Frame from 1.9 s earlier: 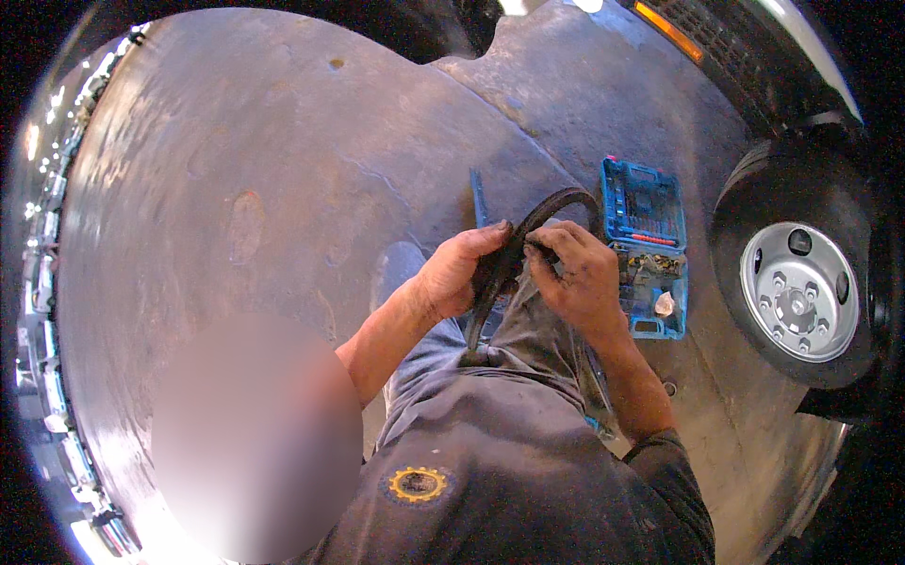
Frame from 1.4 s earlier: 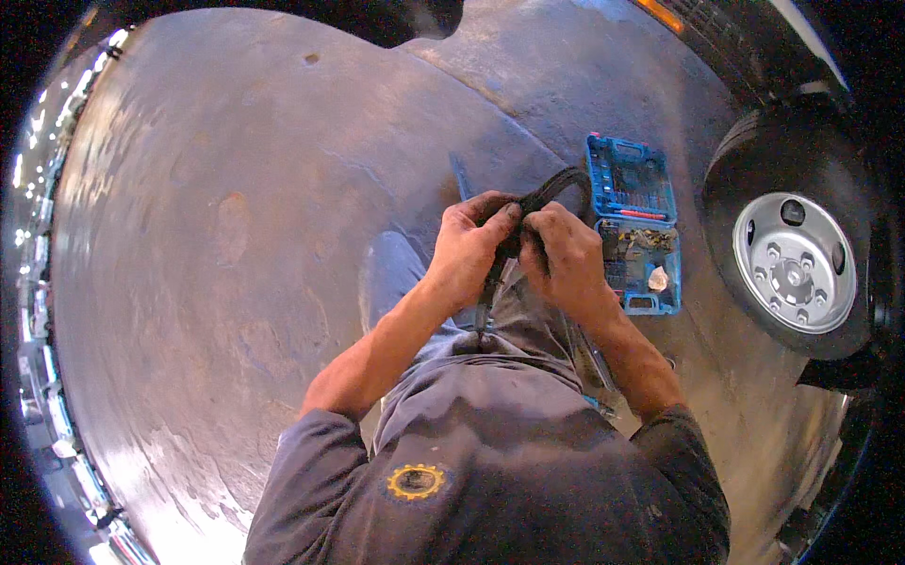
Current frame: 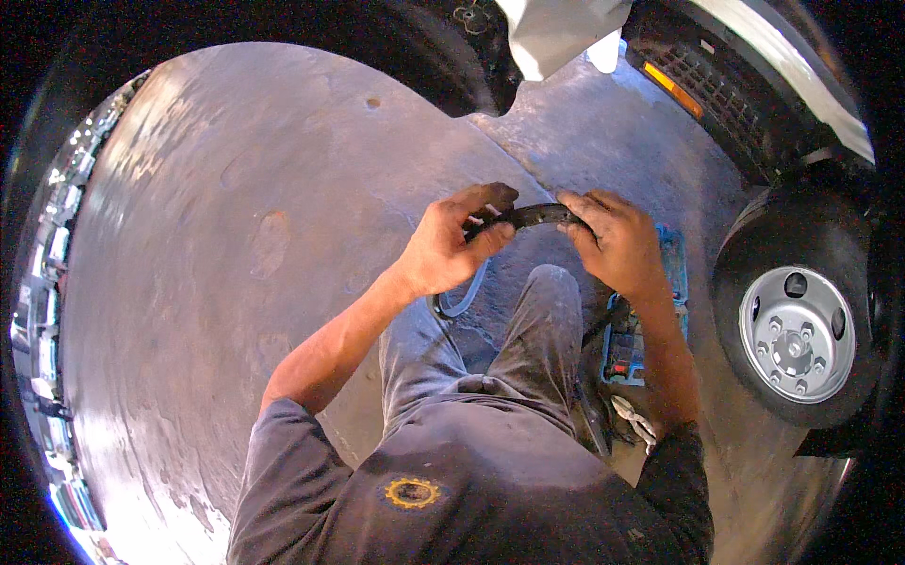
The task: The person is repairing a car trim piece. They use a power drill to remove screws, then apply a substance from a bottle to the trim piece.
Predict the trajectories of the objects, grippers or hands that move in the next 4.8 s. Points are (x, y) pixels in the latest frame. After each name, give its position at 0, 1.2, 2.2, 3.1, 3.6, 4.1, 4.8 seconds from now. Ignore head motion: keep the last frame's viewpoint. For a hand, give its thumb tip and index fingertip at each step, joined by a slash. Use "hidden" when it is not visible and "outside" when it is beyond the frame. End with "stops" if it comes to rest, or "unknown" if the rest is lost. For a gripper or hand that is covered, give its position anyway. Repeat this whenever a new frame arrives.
black rubber seal strip: (530, 215) (515, 252) (544, 289) (538, 264) (527, 251) (510, 193) (496, 222)
left hand: (509, 232)/(512, 216) (499, 247)/(509, 248) (543, 276)/(545, 284) (519, 264)/(532, 254) (501, 254)/(513, 245) (482, 230)/(482, 205) (471, 187)/(492, 193)
right hand: (570, 227)/(566, 197) (535, 258)/(520, 224) (544, 303)/(550, 294) (559, 272)/(569, 231) (542, 270)/(543, 230) (547, 210)/(552, 191) (533, 220)/(526, 198)

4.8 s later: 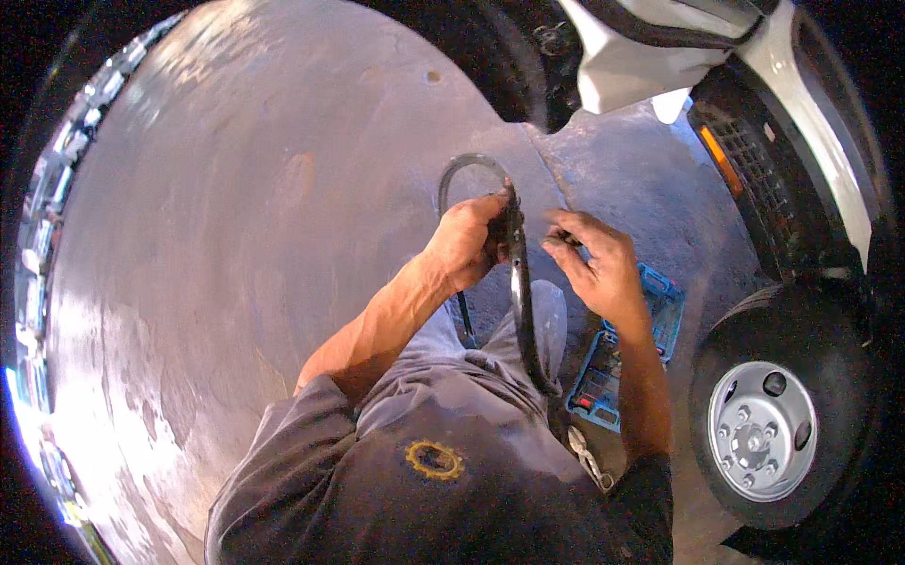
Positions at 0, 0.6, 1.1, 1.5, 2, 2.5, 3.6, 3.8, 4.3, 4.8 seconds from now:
black rubber seal strip: (515, 233) (536, 223) (548, 218) (544, 224) (535, 239) (523, 186) (523, 141) (521, 127) (505, 132) (526, 155)
left hand: (502, 193)/(520, 205) (535, 234)/(541, 209) (543, 235)/(564, 230) (544, 260)/(553, 253) (535, 265)/(542, 261) (465, 168)/(482, 159) (486, 136)/(487, 121) (495, 108)/(493, 102) (490, 104)/(481, 93) (495, 149)/(485, 136)
right hand: (550, 243)/(550, 221) (551, 239)/(549, 231) (567, 227)/(564, 219) (553, 259)/(554, 238) (543, 265)/(547, 247) (557, 234)/(570, 208) (545, 176)/(553, 162) (539, 161)/(551, 148) (516, 163)/(531, 154) (584, 413)/(587, 414)

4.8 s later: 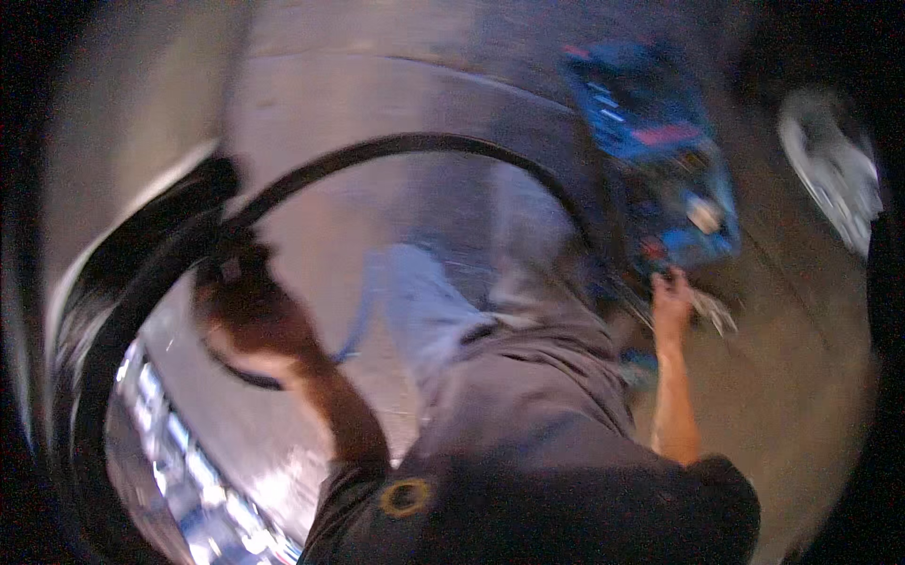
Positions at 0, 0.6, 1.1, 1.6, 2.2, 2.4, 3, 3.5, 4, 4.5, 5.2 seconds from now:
black rubber seal strip: (290, 184) (394, 166) (330, 217) (415, 215) (471, 224) (480, 240) (468, 259) (477, 263) (471, 271) (473, 258) (475, 266)
metal tin snips: (711, 309) (711, 309) (691, 295) (641, 379) (575, 344) (576, 344) (570, 340) (565, 349) (572, 346) (580, 328) (580, 342)
left hand: (252, 247)/(241, 238) (286, 240)/(283, 211) (292, 260)/(279, 227) (400, 232)/(418, 214) (457, 226)/(480, 215) (477, 233)/(498, 229) (480, 236)/(503, 232) (503, 242)/(524, 238) (506, 236)/(519, 234) (504, 228)/(522, 227) (510, 237)/(530, 235)
right hand: (658, 274)/(665, 268) (715, 331)/(726, 321) (714, 320)/(718, 295) (648, 411)/(642, 397) (606, 380)/(599, 347) (608, 387)/(604, 340) (598, 386)/(607, 335) (598, 381)/(602, 355) (592, 382)/(609, 357) (601, 370)/(612, 343) (600, 376)/(613, 348)

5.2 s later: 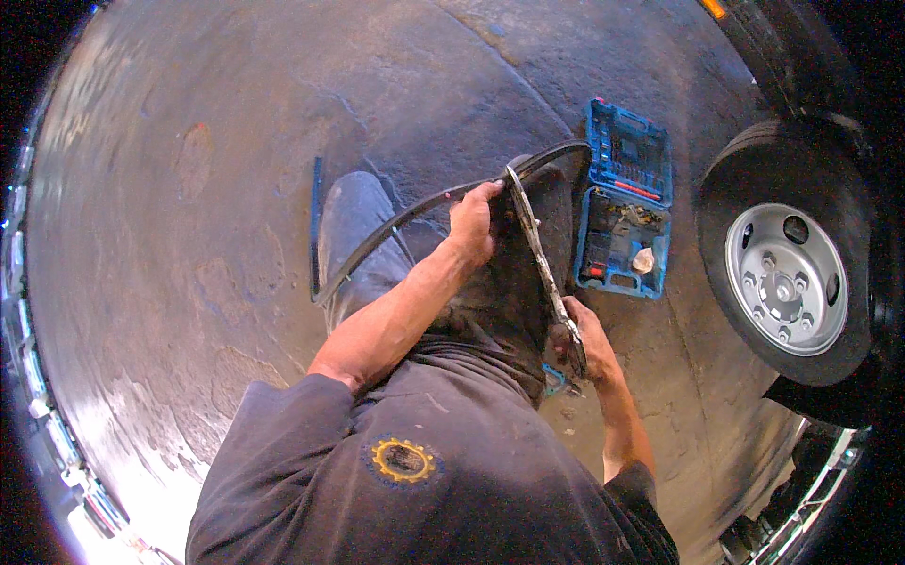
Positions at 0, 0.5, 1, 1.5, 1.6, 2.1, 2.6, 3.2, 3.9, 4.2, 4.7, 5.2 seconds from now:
black rubber seal strip: (445, 195) (439, 194) (374, 217) (374, 246) (370, 246) (405, 207) (194, 3) outside (290, 30) (266, 27) (349, 59) (382, 10)
metal tin snips: (546, 271) (545, 267) (615, 308) (625, 371) (643, 370) (643, 370) (643, 370) (643, 370) (643, 370) (643, 370) hidden hidden
left hand: (491, 184)/(508, 190) (486, 180)/(502, 183) (471, 173)/(483, 175) (499, 234)/(507, 234) (497, 235)/(506, 238) (392, 227)/(416, 200) (162, 33)/(174, 17) unknown
right hand: (542, 326)/(550, 313) (541, 329)/(551, 313) (599, 356)/(592, 334) (605, 366)/(614, 373) (615, 316)/(632, 313) (460, 201)/(459, 181) (445, 9)/outside outside outside outside outside outside

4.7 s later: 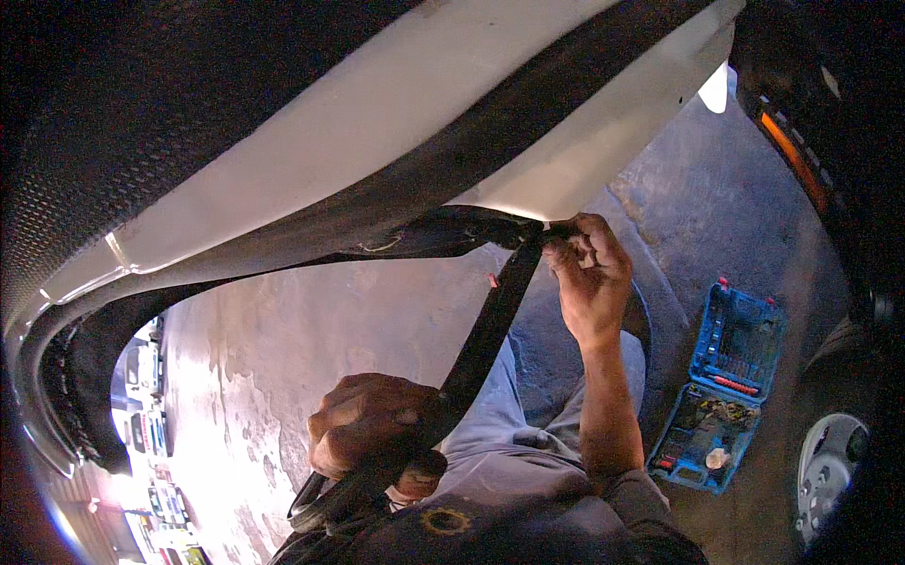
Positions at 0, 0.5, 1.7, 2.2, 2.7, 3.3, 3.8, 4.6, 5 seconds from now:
black rubber seal strip: (445, 405) (460, 397) (388, 344) (409, 352) (416, 391) (378, 362) (444, 401) (476, 418) (471, 419)
left hand: (422, 430)/(409, 420) (460, 449)/(424, 425) (376, 403)/(349, 365) (413, 395)/(387, 361) (403, 485)/(377, 434) (355, 392)/(351, 365) (427, 462)/(412, 430) (458, 482)/(445, 446) (441, 474)/(435, 436)
right hand: (542, 242)/(558, 225) (545, 258)/(558, 236) (520, 240)/(532, 205) (551, 264)/(579, 235) (590, 283)/(617, 263) (550, 272)/(572, 241) (543, 254)/(549, 234) (548, 246)/(541, 231) (554, 253)/(546, 236)

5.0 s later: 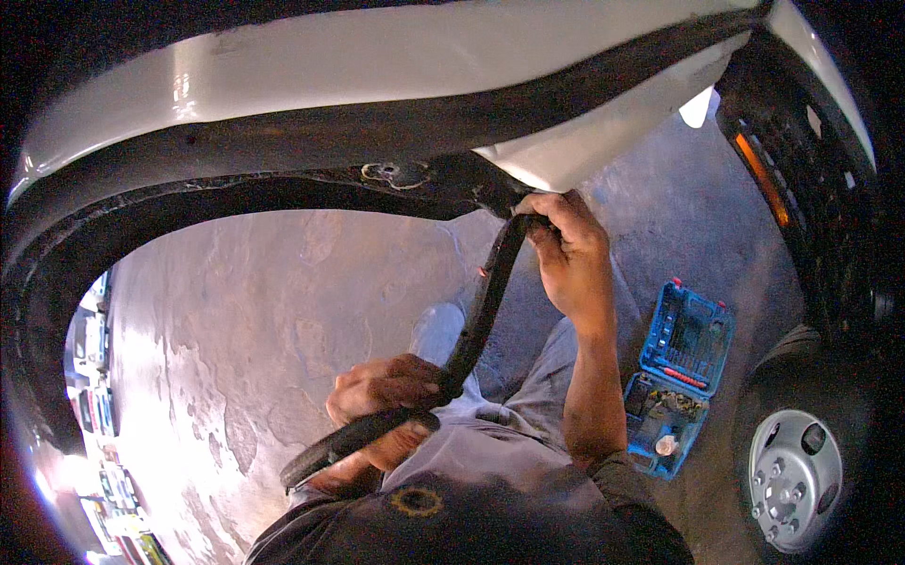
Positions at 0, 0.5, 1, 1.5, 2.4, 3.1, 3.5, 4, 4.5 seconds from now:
black rubber seal strip: (452, 379) (459, 313) (445, 231) (454, 223) (488, 238) (484, 239) (484, 237) (482, 240) (479, 243)
teal cordless drill: hidden hidden (520, 522) (543, 518) (669, 442) (629, 316) (622, 310) (618, 310) (625, 308)
left hand: (428, 433)/(419, 394) (492, 329)/(487, 316) (417, 213)/(442, 205) (442, 204)/(466, 199) (475, 228)/(507, 190) (475, 220)/(516, 199) stops
right hand: (533, 226)/(529, 209) (557, 361)/(578, 338) (586, 533)/(595, 535) (521, 506)/(534, 507) (635, 424)/(661, 397) (595, 351)/(603, 313) (588, 342)/(601, 297) (580, 344)/(585, 307) (591, 343)/(604, 299)

